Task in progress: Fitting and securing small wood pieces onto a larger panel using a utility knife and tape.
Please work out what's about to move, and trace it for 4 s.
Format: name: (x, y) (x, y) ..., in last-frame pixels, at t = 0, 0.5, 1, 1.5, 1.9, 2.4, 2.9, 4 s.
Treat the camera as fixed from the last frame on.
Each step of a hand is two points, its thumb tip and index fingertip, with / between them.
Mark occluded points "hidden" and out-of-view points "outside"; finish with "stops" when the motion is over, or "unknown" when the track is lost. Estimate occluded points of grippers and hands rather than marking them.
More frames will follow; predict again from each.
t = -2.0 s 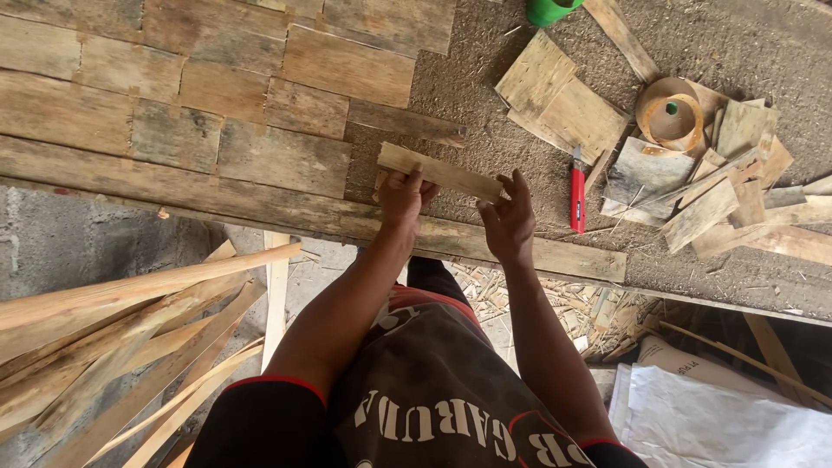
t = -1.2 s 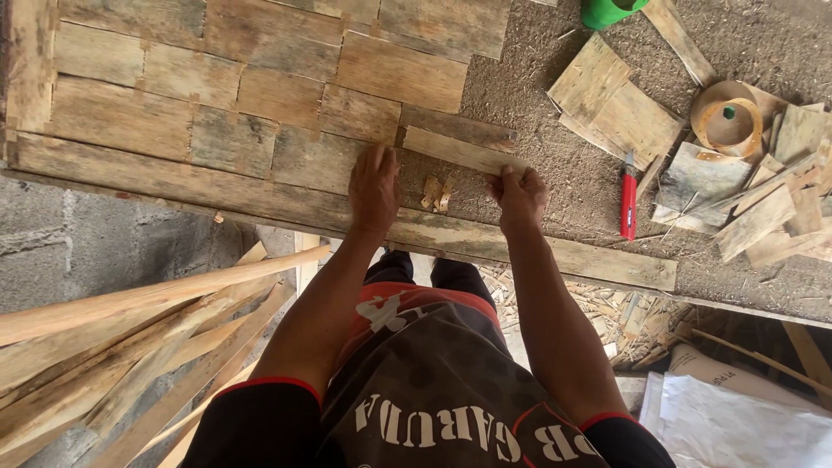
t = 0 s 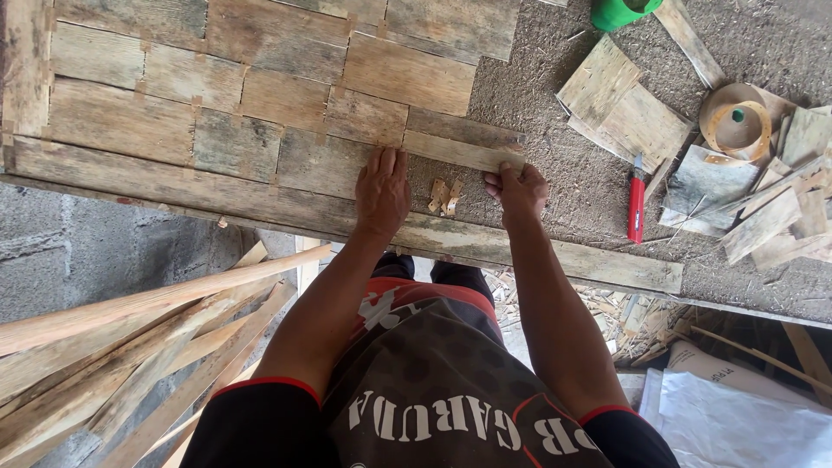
left hand: (405, 179)/(402, 147) (404, 177)/(400, 147) (404, 179)/(401, 146) (403, 180)/(401, 147) (403, 181)/(401, 148) (402, 172)/(400, 158) (426, 171)/(427, 140) (425, 170)/(428, 138)
right hand: (506, 162)/(503, 162) (505, 163)/(507, 163) (512, 170)/(522, 170) (511, 167)/(521, 166) (510, 167)/(518, 170) (507, 165)/(514, 160) stops

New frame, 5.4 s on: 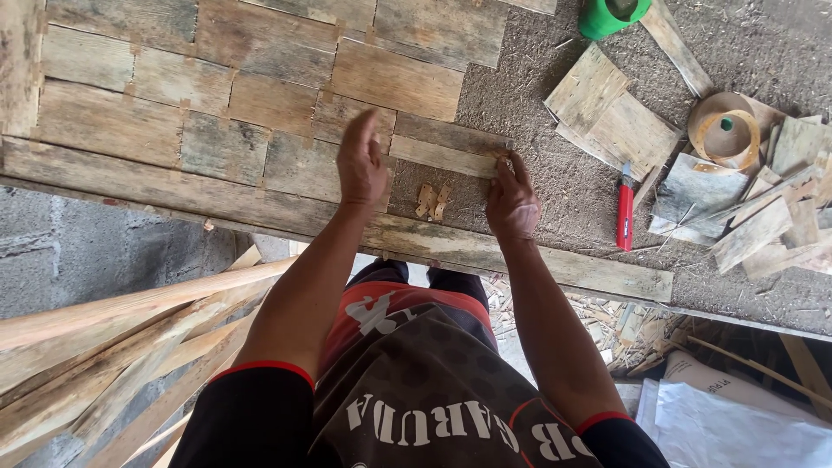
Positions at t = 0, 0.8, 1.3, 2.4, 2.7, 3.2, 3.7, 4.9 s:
small brown paper tape piece: hidden hidden hidden (442, 193) (466, 209) (531, 221) (559, 213) (616, 141)
left hand: (378, 136)/(385, 110) (447, 195)/(425, 144) (446, 180)/(429, 141) (436, 170)/(428, 134) (450, 174)/(428, 134) (459, 178)/(433, 134) (481, 179)/(452, 130) (624, 138)/(626, 131)
right hand: (497, 174)/(499, 160) (498, 175)/(498, 159) (486, 174)/(502, 155) (447, 198)/(450, 197) (476, 204)/(477, 205) (537, 223)/(539, 222) (562, 214)/(564, 215) (611, 146)/(611, 145)

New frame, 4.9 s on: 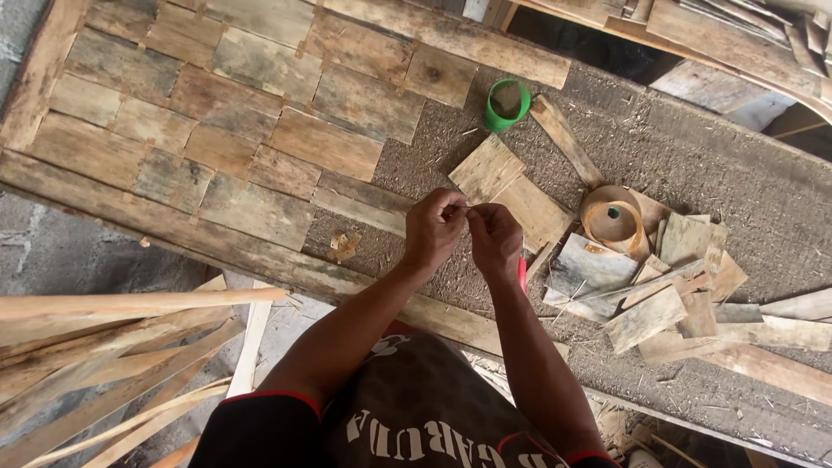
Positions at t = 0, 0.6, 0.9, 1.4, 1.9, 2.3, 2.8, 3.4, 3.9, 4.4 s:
small brown paper tape piece: (467, 208) (514, 115) (516, 109) (514, 111) (516, 105) (515, 112) (515, 111) (448, 172) (384, 227) (348, 255)
left hand: (465, 206)/(464, 199) (511, 114)/(508, 102) (509, 104)/(507, 88) (510, 104)/(470, 97) (505, 95)/(488, 78) (505, 112)/(492, 87) (508, 101)/(498, 83) (448, 174)/(431, 162) (377, 230)/(361, 214) (344, 255)/(330, 238)
right hand: (471, 212)/(473, 211) (518, 120)/(525, 118) (518, 111)/(535, 103) (521, 113)/(538, 103) (530, 112)/(548, 106) (528, 109)/(541, 98) (522, 110)/(538, 111) (452, 169)/(453, 162) (390, 227)/(393, 228) (353, 254)/(360, 256)

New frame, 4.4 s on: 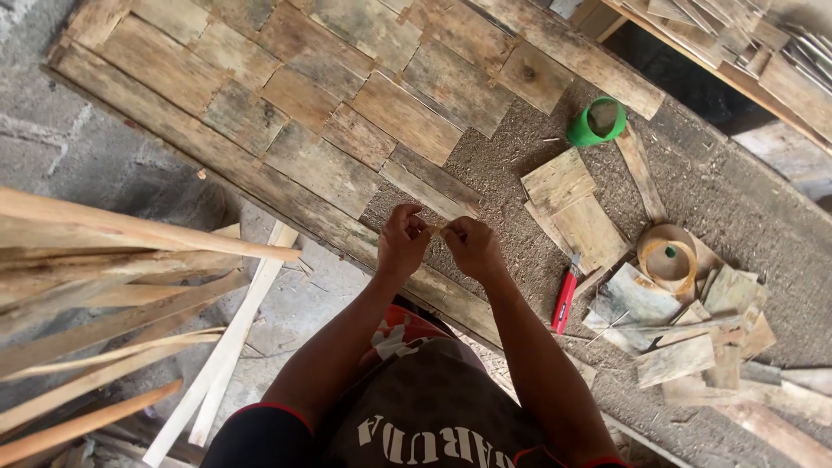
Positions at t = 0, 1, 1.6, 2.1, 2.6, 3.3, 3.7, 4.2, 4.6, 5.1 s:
small brown paper tape piece: (437, 230) (426, 180) (415, 178) stops
left hand: (432, 229)/(420, 209) (403, 206)/(397, 181) (396, 205)/(398, 178) (399, 209)/(402, 182) (395, 205)/(401, 191) (396, 206)/(401, 187) (396, 206)/(405, 186) (399, 207)/(405, 187) (399, 209)/(411, 179) (402, 216)/(407, 171)
right hand: (444, 230)/(448, 234) (432, 179)/(435, 182) (423, 180)/(430, 185) (424, 181)/(431, 184) (431, 176)/(428, 172) (433, 175)/(438, 179) (430, 184)/(445, 182) (413, 207)/(423, 172) (411, 214)/(423, 174) (409, 217)/(423, 174)

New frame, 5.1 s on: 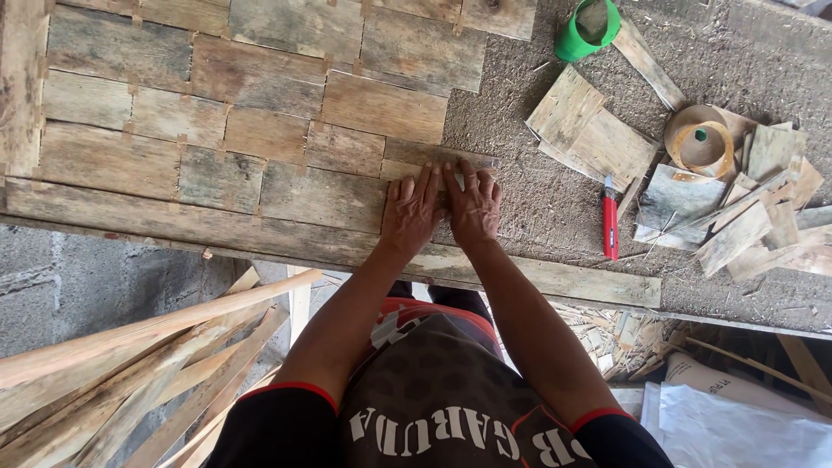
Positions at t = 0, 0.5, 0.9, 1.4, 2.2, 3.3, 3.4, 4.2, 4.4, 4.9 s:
small brown paper tape piece: hidden hidden hidden (437, 216) (475, 191) (624, 29) (622, 26) (621, 14) (634, 9) (616, 18)
left hand: (442, 212)/(433, 166) (440, 208)/(440, 162) (430, 196)/(425, 154) (396, 191)/(381, 161) (465, 199)/(458, 188) (623, 20)/(615, 35) (618, 12)/(612, 23) (607, 11)/(561, 15) outside (608, 16)/outside
right hand: (447, 210)/(448, 163) (454, 204)/(448, 164) (477, 198)/(458, 163) (439, 217)/(442, 208) (495, 193)/(486, 190) (640, 25)/(638, 24) (639, 19)/(638, 16) (643, 16)/(664, 3) (650, 9)/outside (654, 9)/outside

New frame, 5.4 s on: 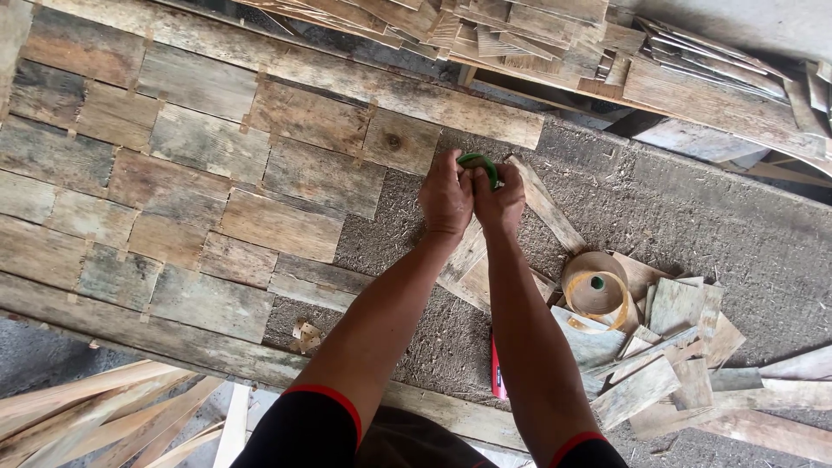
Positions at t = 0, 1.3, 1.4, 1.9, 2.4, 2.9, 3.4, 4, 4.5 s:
small brown paper tape piece: (473, 173) (239, 318) (237, 308) (228, 286) (214, 288) (219, 284) (219, 279) (202, 291) (202, 291)
left hand: (465, 166)/(456, 148) (271, 310)/(269, 308) (261, 318)/(259, 315) (257, 307)/(256, 296) (257, 303)/(248, 288) (266, 299)/(252, 278) (282, 302)/(249, 277) (246, 303)/(228, 275) (230, 308)/(185, 275)
right hand: (477, 171)/(488, 171) (279, 291)/(284, 287) (275, 278)/(280, 275) (261, 260)/(269, 256) (258, 257)/(264, 253) (259, 260)/(267, 255) (263, 246)/(276, 243) (252, 255)/(269, 245) (248, 269)/(264, 251)

